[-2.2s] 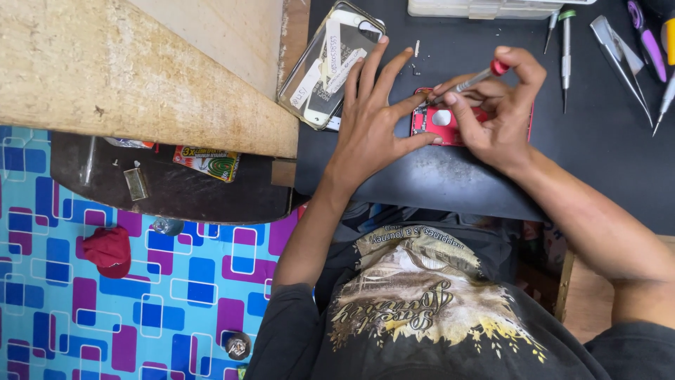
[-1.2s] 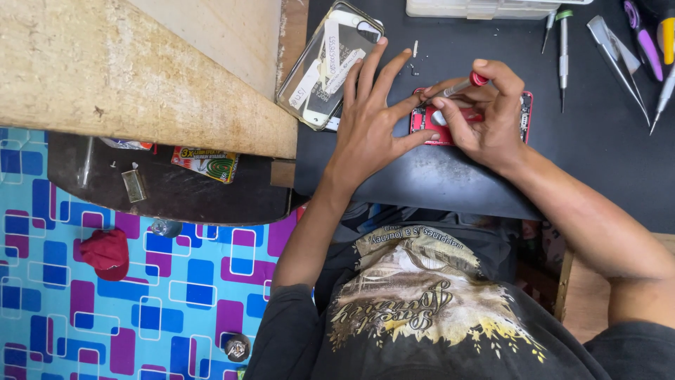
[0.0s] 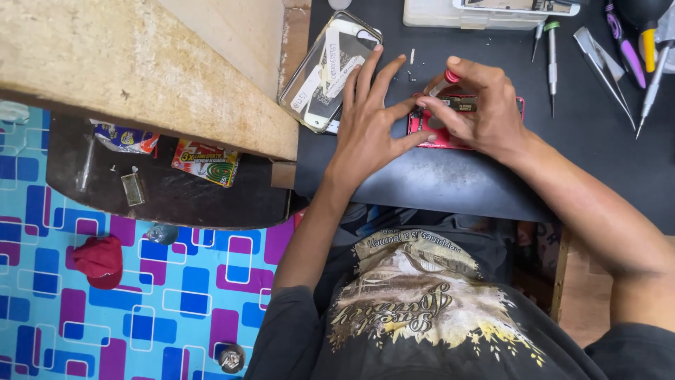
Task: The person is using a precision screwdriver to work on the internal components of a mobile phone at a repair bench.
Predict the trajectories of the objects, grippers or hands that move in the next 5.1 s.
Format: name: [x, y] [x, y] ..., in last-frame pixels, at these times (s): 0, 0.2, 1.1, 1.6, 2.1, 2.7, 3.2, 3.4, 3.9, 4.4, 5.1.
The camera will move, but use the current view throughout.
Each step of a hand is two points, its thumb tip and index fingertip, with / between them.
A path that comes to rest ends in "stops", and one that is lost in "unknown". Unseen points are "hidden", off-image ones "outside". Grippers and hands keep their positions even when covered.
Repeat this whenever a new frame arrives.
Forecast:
red-capped precision screwdriver: [439, 88] [436, 90] [442, 88] [616, 62] [604, 76] [574, 57] [569, 74] stops
left hand: [435, 132]/[421, 99] [434, 133]/[424, 98] [434, 135]/[426, 95] [446, 146]/[430, 103] [449, 155]/[432, 111] [450, 154]/[438, 112] [445, 157]/[424, 113] [437, 143]/[416, 116] [395, 115]/[404, 102] [392, 116]/[403, 105] [392, 124]/[409, 122]
right hand: [423, 101]/[454, 64] [427, 100]/[448, 67] [427, 100]/[455, 68] [606, 63]/[666, 21] [594, 91]/[621, 55] [564, 71]/[575, 69] [463, 115]/[470, 92] [457, 92]/[456, 76] [421, 75]/[421, 67] [425, 79]/[428, 71] [421, 134]/[423, 127]

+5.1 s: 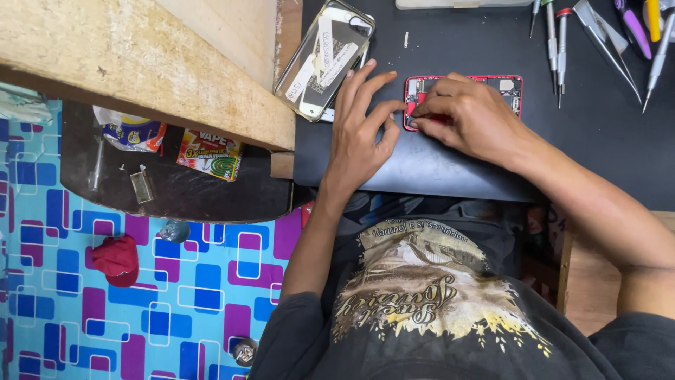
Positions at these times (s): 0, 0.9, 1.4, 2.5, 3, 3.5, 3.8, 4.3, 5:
red-capped precision screwdriver: [561, 55] [561, 55] [564, 52] [422, 7] [413, 12] [409, 20] [410, 19] [424, 17] [439, 88]
left hand: [384, 113]/[402, 111] [377, 107]/[394, 100] [393, 107]/[407, 103] [419, 120]/[406, 106] [418, 121]/[405, 107] [418, 121]/[406, 111] [418, 122]/[406, 110] [419, 126]/[406, 110] [424, 137]/[405, 109]
right hand: [416, 123]/[418, 116] [393, 44]/[395, 35] [567, 50]/[576, 51] [412, 24]/outside [405, 31]/outside [399, 39]/outside [401, 38]/outside [415, 36]/outside [427, 111]/[461, 61]

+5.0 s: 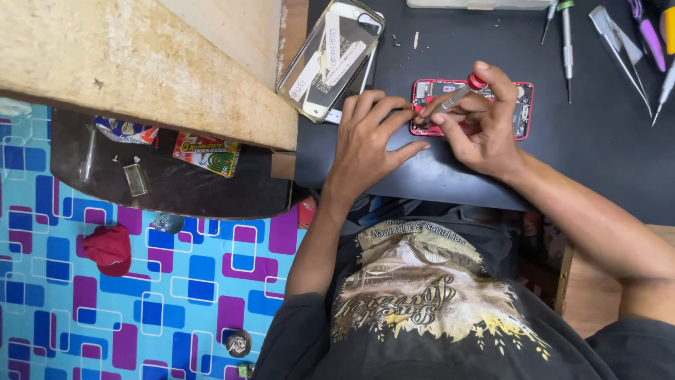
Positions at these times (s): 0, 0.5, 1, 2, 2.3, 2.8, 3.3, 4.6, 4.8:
red-capped precision screwdriver: [452, 99] [448, 101] [446, 103] [432, 118] [437, 115] [466, 95] [449, 41] [461, 34] [465, 30]
right hand: [436, 118]/[476, 71] [434, 120]/[472, 73] [433, 121]/[464, 78] [413, 130]/[433, 101] [419, 123]/[445, 95] [449, 102]/[494, 78] [439, 45]/[473, 20] [451, 32]/[491, 4] [453, 28]/outside

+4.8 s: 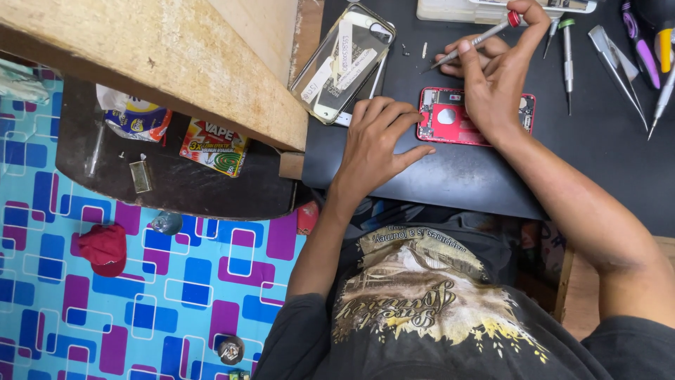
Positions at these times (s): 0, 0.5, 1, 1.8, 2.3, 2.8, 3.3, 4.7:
red-capped precision screwdriver: [474, 41] [475, 40] [475, 40] [473, 100] [470, 97] [456, 112] [435, 121] [603, 61]
right hand: [462, 39]/[504, 13] [459, 40]/[504, 11] [460, 40]/[506, 13] [457, 106]/[497, 76] [451, 105]/[490, 73] [438, 124]/[472, 91] [423, 127]/[428, 100] [592, 72]/[610, 52]

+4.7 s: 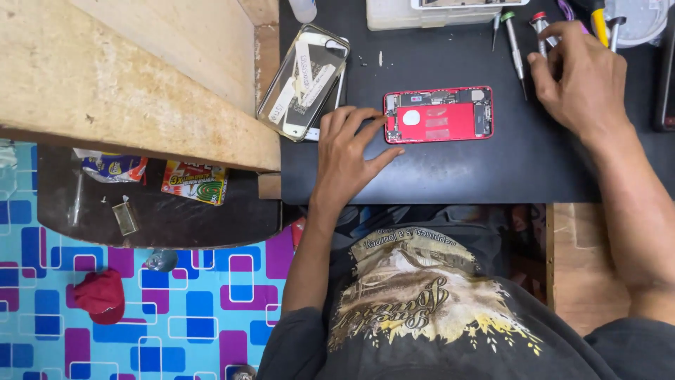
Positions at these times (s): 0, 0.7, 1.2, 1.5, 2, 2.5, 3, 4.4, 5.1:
red-capped precision screwdriver: [542, 47] [532, 64] [532, 64] [532, 64] [532, 64] [532, 64] [532, 64] [532, 64] [521, 39]
tiny metal bracket: [363, 63] [363, 63] [362, 60] [377, 89] [390, 133] [390, 135] [394, 135] hidden hidden
left hand: [405, 148]/[386, 122] [403, 148]/[384, 122] [402, 149]/[383, 120] [404, 148]/[380, 119] [403, 154]/[386, 117] [402, 154]/[387, 122] [405, 153]/[391, 141] [413, 149]/[394, 138] [410, 151]/[395, 135]
right hand: [537, 58]/[549, 38] [419, 66]/[416, 57] [367, 65]/[368, 56] [384, 96]/[385, 86] [399, 135]/[402, 129] [396, 137]/[398, 129] [404, 135]/[406, 133] [424, 117]/[418, 107] [519, 34]/[531, 33]

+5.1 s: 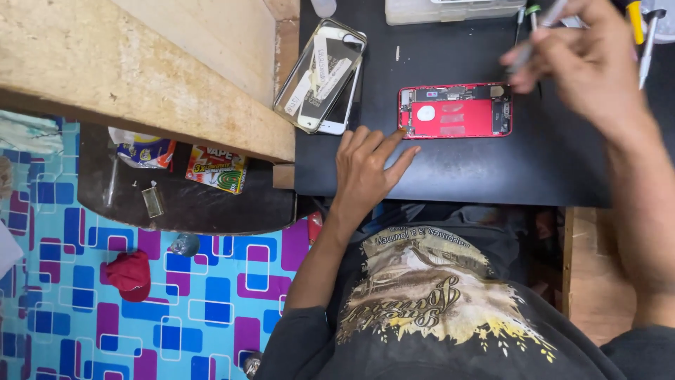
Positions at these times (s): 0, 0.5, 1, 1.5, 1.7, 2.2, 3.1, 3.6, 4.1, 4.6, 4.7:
red-capped precision screwdriver: [539, 35] [424, 29] [422, 27] [436, 25] [439, 24] [443, 24] stops
right hand: [537, 30]/[550, 28] [412, 44]/outside [410, 42]/outside [421, 33]/outside [425, 33]/outside [429, 35]/outside [429, 33]/outside [435, 31]/outside [432, 35]/outside [432, 35]/outside [431, 36]/outside

